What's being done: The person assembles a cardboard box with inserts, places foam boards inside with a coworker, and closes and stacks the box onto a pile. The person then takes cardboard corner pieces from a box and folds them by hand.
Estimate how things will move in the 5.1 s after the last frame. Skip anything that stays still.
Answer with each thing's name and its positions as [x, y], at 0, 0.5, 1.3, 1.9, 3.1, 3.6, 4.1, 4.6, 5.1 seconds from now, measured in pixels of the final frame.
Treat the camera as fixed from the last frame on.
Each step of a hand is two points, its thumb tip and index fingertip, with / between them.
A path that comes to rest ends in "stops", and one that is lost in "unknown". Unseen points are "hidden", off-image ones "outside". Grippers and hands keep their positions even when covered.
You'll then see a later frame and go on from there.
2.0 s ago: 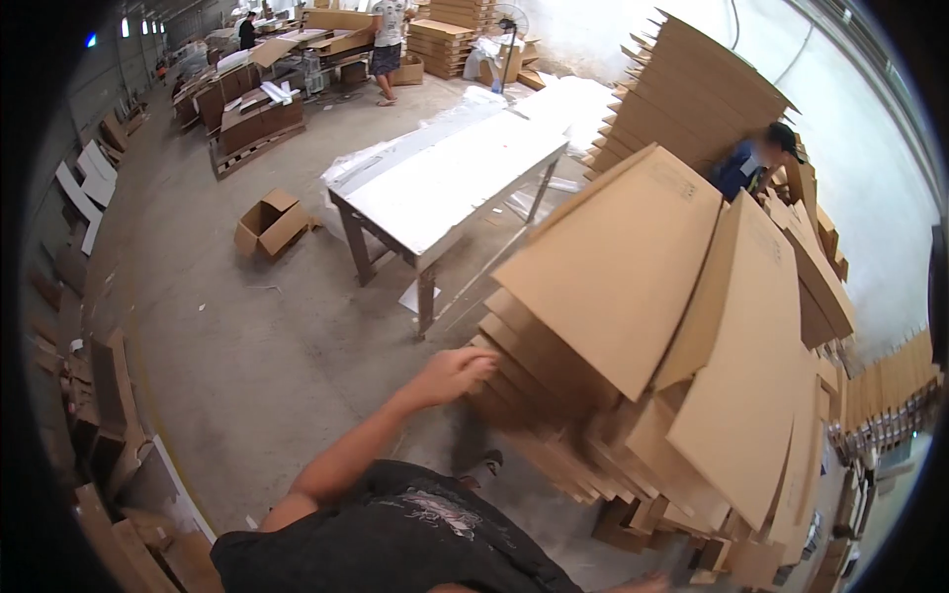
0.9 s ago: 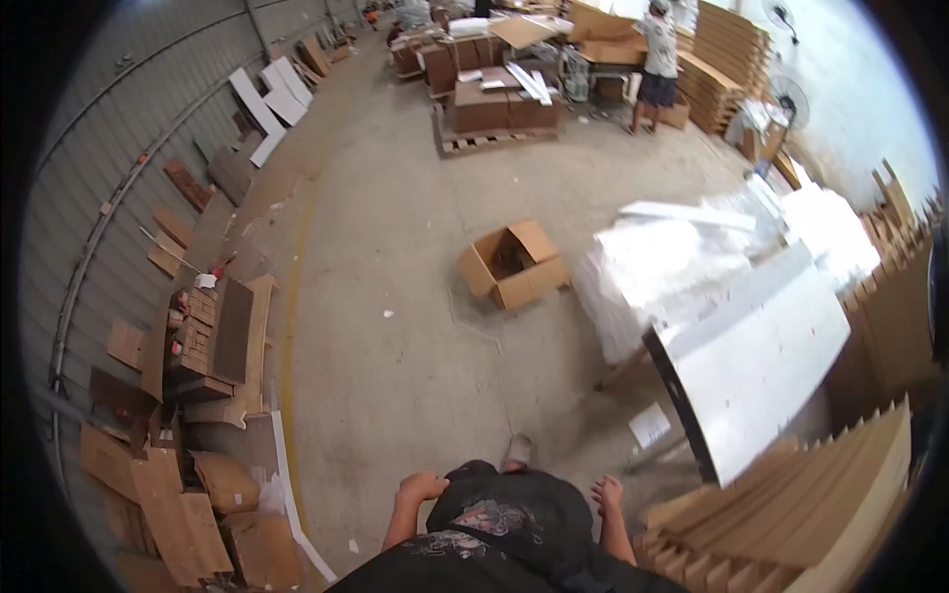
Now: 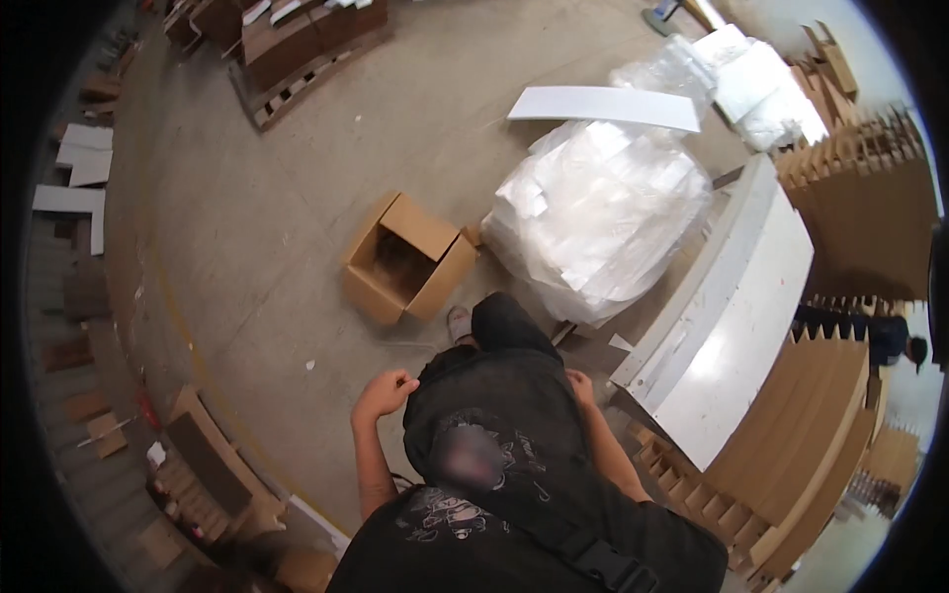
folded cardboard corner pieces: hidden hidden hidden [415, 235] [407, 240] [468, 235] [698, 308] [581, 422] [626, 504]
left hand: [416, 384]/[407, 388] [395, 256]/[389, 273] [456, 320]/[466, 332] [454, 311]/[471, 311] [445, 316]/[455, 314] [435, 311]/[429, 317] [446, 263]/[445, 269] [574, 393]/[585, 376] [633, 504]/[634, 483]
right hand: [567, 376]/[564, 368] [528, 238]/[524, 235] [402, 255]/[408, 255] [410, 239]/[423, 224] [409, 236]/[419, 232] [471, 233]/[470, 232] [703, 316]/[703, 305] [584, 427]/[591, 416] [627, 511]/[631, 499]

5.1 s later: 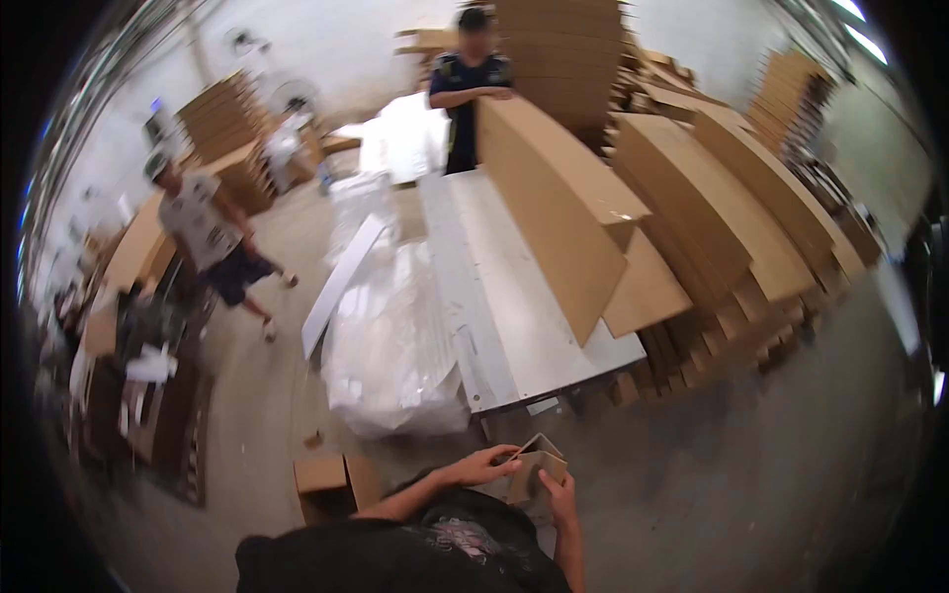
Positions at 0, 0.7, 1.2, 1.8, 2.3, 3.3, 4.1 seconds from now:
folded cardboard corner pieces: [535, 468] [529, 404] [482, 351] [510, 324] [586, 328] [523, 336] [484, 355]
left hand: [521, 465]/[521, 451] [510, 408]/[509, 394] [474, 370]/[468, 356] [498, 333]/[488, 333] [599, 331]/[584, 326] [539, 342]/[523, 339] [474, 359]/[471, 348]
right hand: [541, 472]/[546, 460] [536, 405]/[541, 393] [486, 342]/[492, 333] [516, 305]/[515, 313] [593, 326]/[604, 327] [517, 359]/[518, 320] [487, 351]/[474, 333]

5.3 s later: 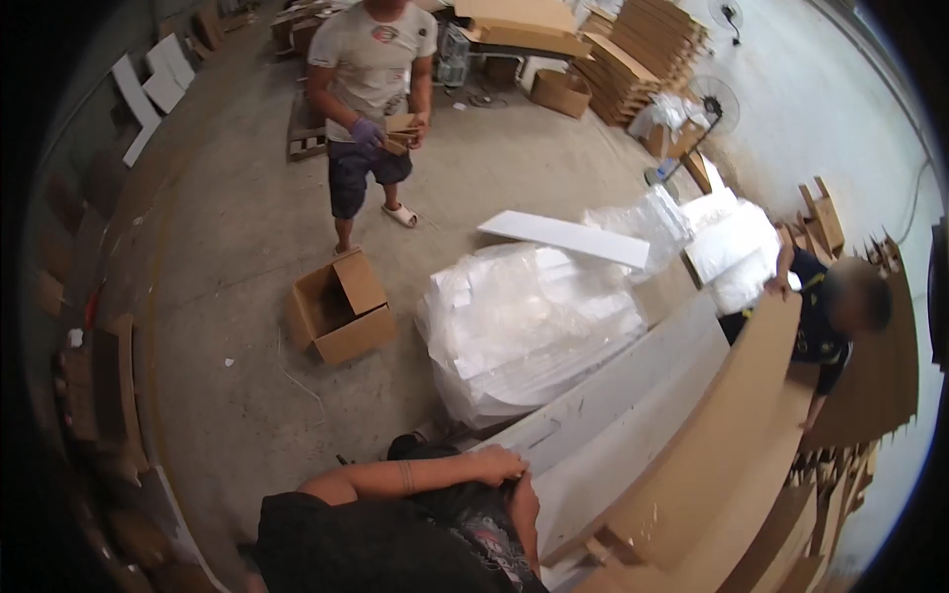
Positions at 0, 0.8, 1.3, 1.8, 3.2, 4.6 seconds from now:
folded cardboard corner pieces: hidden [505, 459] [603, 485] [592, 489] [581, 530] [568, 533]
left hand: [508, 483]/[517, 472] [540, 416]/[543, 407] [600, 471]/[607, 458] [591, 478]/[588, 472] [537, 442]/[535, 443] [511, 458]/[516, 448]
right hand: [506, 482]/[521, 468] [514, 471]/[519, 445] [601, 493]/[597, 486] [590, 490]/[598, 483] [598, 535]/[597, 536] [563, 544]/[567, 533]

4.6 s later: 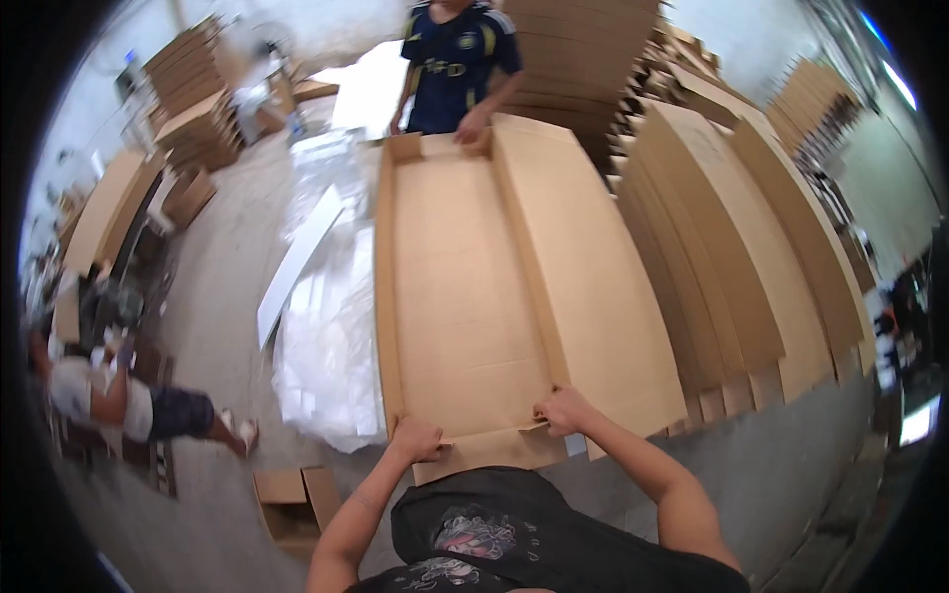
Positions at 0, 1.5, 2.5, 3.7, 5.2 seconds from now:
brown cardboard corner piece: hidden hidden [275, 504] [300, 552] [426, 519]
left hand: [432, 451]/[426, 441] [463, 444]/[442, 435] [327, 555]/[327, 553] [303, 558]/[305, 560] [419, 497]/[425, 503]
right hand: [553, 426]/[544, 417] [551, 433]/[532, 420] [278, 498]/[279, 491] [295, 543]/[299, 543] [440, 531]/[444, 526]

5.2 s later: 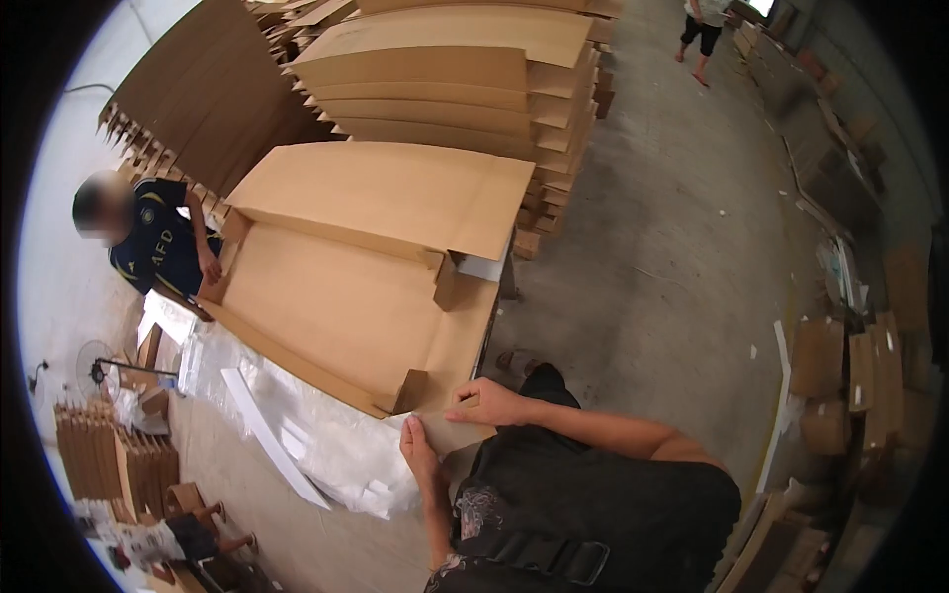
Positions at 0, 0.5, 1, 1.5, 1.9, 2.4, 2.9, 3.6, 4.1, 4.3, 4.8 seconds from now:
brown cardboard corner piece: [449, 428] [475, 411] [423, 447] [422, 472] [413, 468] [394, 479] [396, 490] [409, 488] [400, 487] [413, 484] [427, 476]
left hand: [411, 417]/[425, 418] [483, 426]/[444, 395] [437, 466]/[394, 452] [434, 490]/[386, 488] [428, 480]/[378, 484] [408, 489]/[360, 501] [383, 523]/[392, 502] [404, 504]/[391, 500] [398, 497]/[390, 495] [408, 497]/[390, 492] [420, 490]/[402, 482]
right hand: [448, 419]/[455, 415] [467, 378]/[452, 373] [422, 491]/[384, 436] [417, 472]/[414, 467] [410, 457]/[409, 456] [393, 474]/[375, 461] [385, 478]/[382, 482] [401, 497]/[389, 491] [418, 495]/[362, 489] [437, 491]/[385, 482] [448, 484]/[403, 474]

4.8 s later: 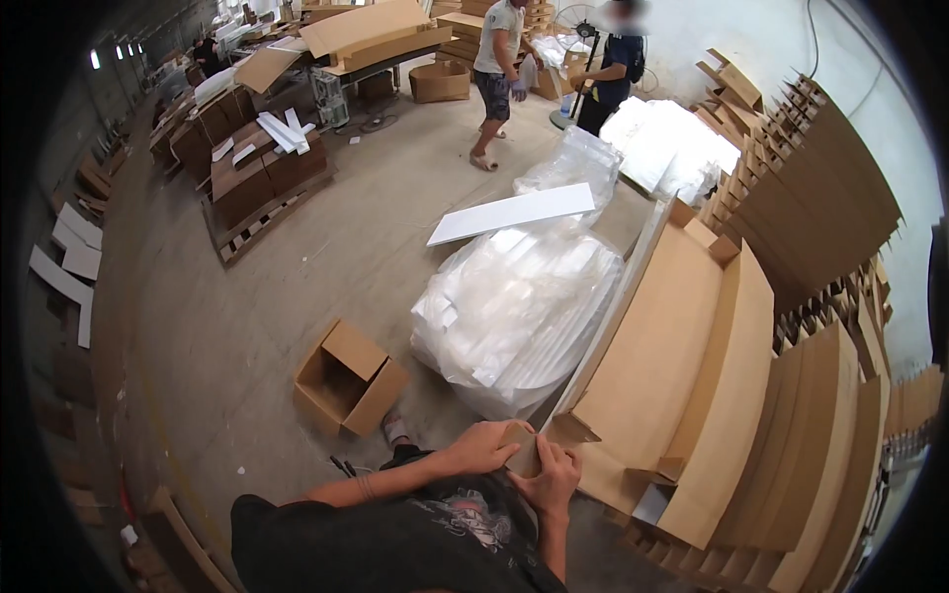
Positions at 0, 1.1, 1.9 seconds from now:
brown cardboard corner piece: [522, 451] [522, 433] [335, 344]
left hand: [517, 446]/[526, 429] [533, 442]/[531, 415] [378, 348]/[338, 328]
right hand: [512, 471]/[539, 437] [525, 448]/[537, 430] [547, 444]/[551, 431]

